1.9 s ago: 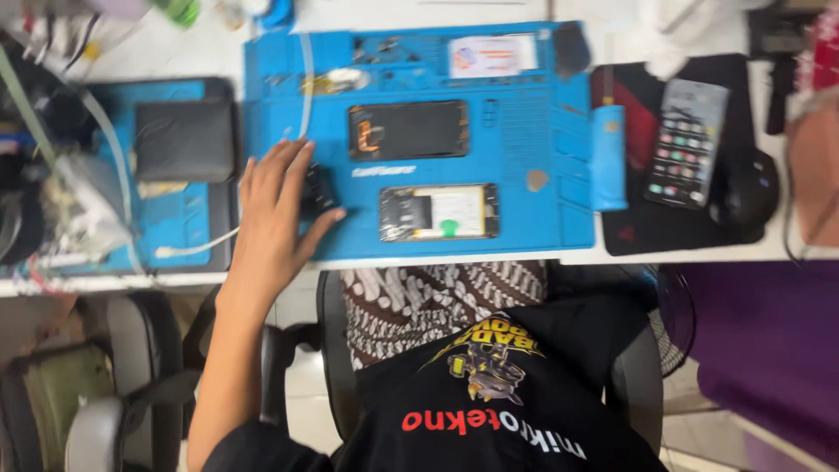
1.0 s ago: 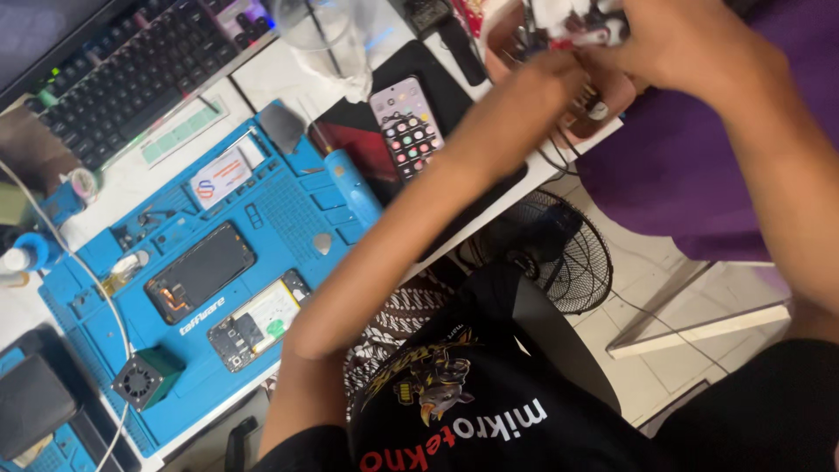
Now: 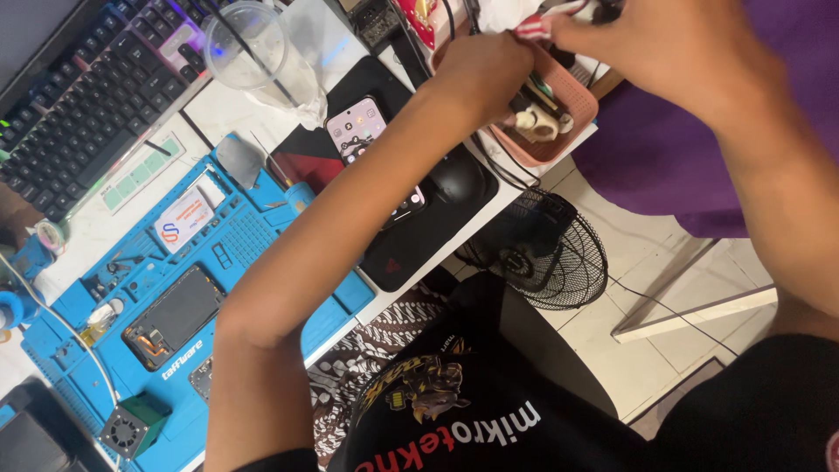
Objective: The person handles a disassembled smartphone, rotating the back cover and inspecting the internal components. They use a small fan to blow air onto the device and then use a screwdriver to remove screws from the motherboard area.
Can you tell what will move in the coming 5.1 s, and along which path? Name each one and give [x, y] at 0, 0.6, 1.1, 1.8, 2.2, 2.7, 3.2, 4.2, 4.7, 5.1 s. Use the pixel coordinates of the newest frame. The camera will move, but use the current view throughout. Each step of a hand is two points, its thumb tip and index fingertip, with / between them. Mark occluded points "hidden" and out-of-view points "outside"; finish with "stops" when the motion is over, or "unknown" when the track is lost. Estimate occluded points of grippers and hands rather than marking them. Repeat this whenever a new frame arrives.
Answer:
silver screwdriver with red cap: hidden hidden hidden outside outside outside hidden hidden [67, 400] outside
bunch of white tissue and scissors: [535, 18] [549, 12] [616, 6] outside [657, 4] [613, 57] [615, 78] [499, 92] hidden hidden
left hand: [508, 112]/[512, 78] [454, 43]/[458, 9] unknown
right hand: [564, 29]/[599, 5] [601, 24]/[637, 8] [656, 53]/[673, 26] [708, 27]/outside [701, 49]/outside [657, 80]/[691, 30] [652, 112]/[693, 73] [500, 144]/[501, 117] unknown

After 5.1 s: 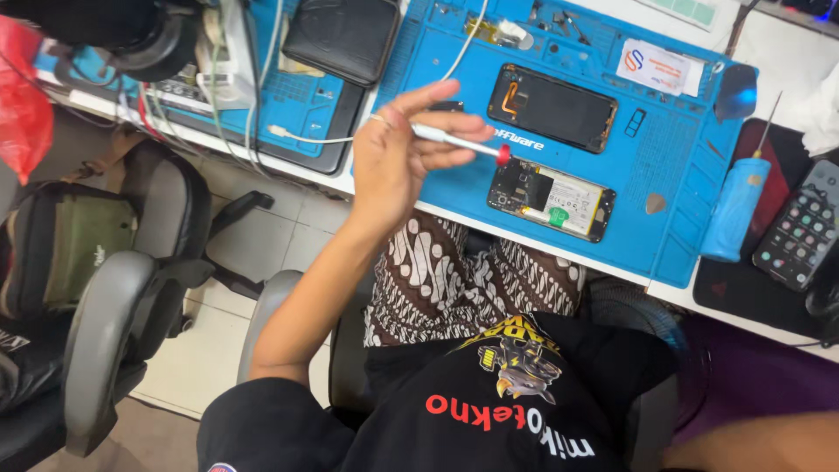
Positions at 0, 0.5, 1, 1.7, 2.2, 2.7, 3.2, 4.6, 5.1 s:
small square cooling fan: [446, 111] [446, 111] [446, 111] [446, 111] [446, 111] [446, 111] [446, 111] hidden outside
silver screwdriver with red cap: [448, 138] [584, 153] [577, 129] [571, 135] hidden hidden hidden [591, 134] [595, 151]
left hand: [399, 107]/[458, 86] [550, 140]/[584, 100] [517, 202]/[523, 105] [514, 194]/[525, 113] [519, 195]/[527, 116] [528, 207]/[533, 136] [534, 175]/[546, 114] outside outside

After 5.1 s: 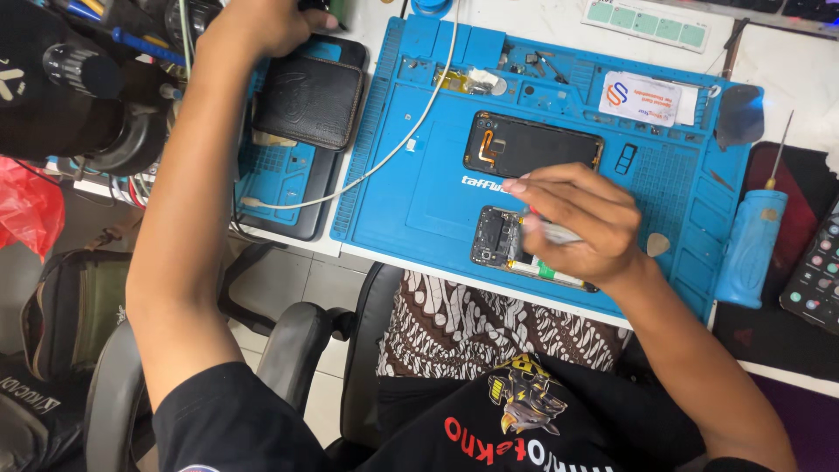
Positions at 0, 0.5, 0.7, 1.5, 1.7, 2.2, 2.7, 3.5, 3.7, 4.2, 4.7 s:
silver screwdriver with red cap: [548, 228] [556, 214] [545, 192] [575, 175] [581, 175] [528, 202] [534, 250] [508, 238] [503, 245] hidden hidden
left hand: [332, 23]/[316, 5] [423, 85]/[420, 42] [493, 221]/[507, 189] [518, 217]/[520, 206] [510, 193]/[518, 184] [523, 154]/[522, 145] [528, 143]/[544, 138] [477, 279]/[500, 211] [476, 274]/[488, 217] [476, 266]/[486, 215] [462, 225]/[483, 208]
right hand: [519, 210]/[515, 184] [537, 192]/[520, 172] [540, 191]/[526, 165] [557, 182]/[584, 131] [559, 180]/[584, 131] [518, 208]/[516, 176] [523, 263]/[511, 243] [510, 251]/[490, 239] [494, 258]/[483, 225] [518, 214]/[494, 197] [519, 220]/[500, 204]

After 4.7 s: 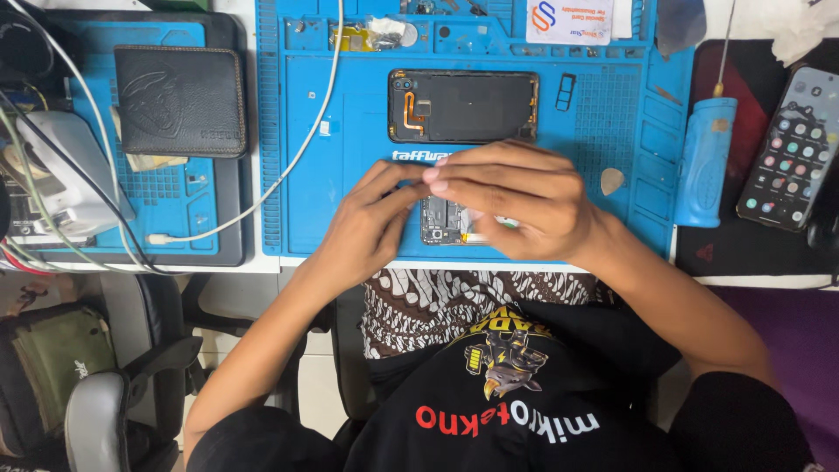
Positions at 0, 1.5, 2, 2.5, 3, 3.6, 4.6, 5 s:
silver screwdriver with red cap: hidden hidden hidden [470, 226] [469, 199] [485, 184] [489, 198] [479, 213]
left hand: [409, 211]/[427, 188] [450, 227]/[456, 204] [442, 223]/[454, 198] [447, 226]/[454, 202] [449, 227]/[455, 201] [454, 230]/[456, 205] [440, 205]/[443, 193] [437, 155]/[438, 139]
right hand: [464, 203]/[439, 193] [465, 195]/[458, 168] [456, 225]/[440, 196] [463, 210]/[440, 197] [478, 190]/[451, 170] [471, 194]/[477, 148] [476, 211]/[480, 168] [467, 225]/[464, 187]

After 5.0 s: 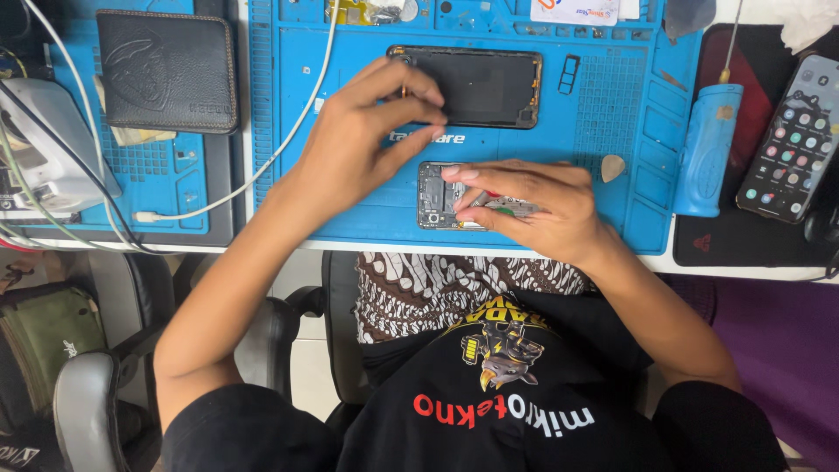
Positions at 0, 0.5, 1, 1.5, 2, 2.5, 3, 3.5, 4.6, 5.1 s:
silver screwdriver with red cap: [477, 199] [459, 245] [467, 235] [475, 226] [483, 216] [484, 203] [456, 209] [451, 208] hidden hidden
left hand: [435, 139]/[436, 122] [472, 90]/[476, 79] [448, 101]/[455, 91] [424, 239]/[435, 187] [436, 256]/[442, 217] [408, 212]/[409, 199] [385, 158]/[379, 145] [416, 148]/[413, 135] [466, 86]/[463, 76] [448, 80]/[453, 73]
right hand: [464, 211]/[463, 172] [451, 270]/[428, 255] [456, 256]/[438, 235] [462, 240]/[441, 228] [462, 213]/[463, 192] [482, 200]/[487, 173] [439, 208]/[436, 186] [437, 208]/[430, 185] [422, 236]/[412, 222] [437, 222]/[433, 206]

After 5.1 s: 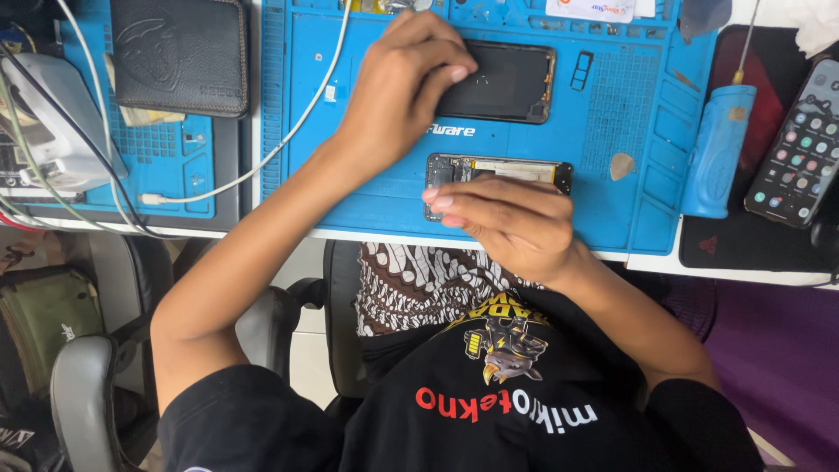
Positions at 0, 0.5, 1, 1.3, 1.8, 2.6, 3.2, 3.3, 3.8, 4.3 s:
silver screwdriver with red cap: hidden hidden hidden hidden hidden hidden [432, 196] [432, 192] [481, 143] [471, 130]
left hand: [462, 71]/[468, 64] [411, 223]/[428, 205] [419, 224]/[426, 212] [419, 223]/[424, 211] [403, 216]/[414, 201] [419, 238]/[422, 195] [425, 236]/[420, 198] [425, 235]/[418, 202] [417, 206]/[415, 193] [401, 176]/[404, 163]
right hand: [447, 212]/[445, 195] [438, 209]/[435, 193] [434, 213]/[430, 197] [434, 212]/[430, 200] [423, 228]/[386, 216] [415, 212]/[404, 194] [415, 214]/[409, 166] [420, 211]/[412, 161] [460, 154]/[485, 97] [451, 138]/[470, 85]

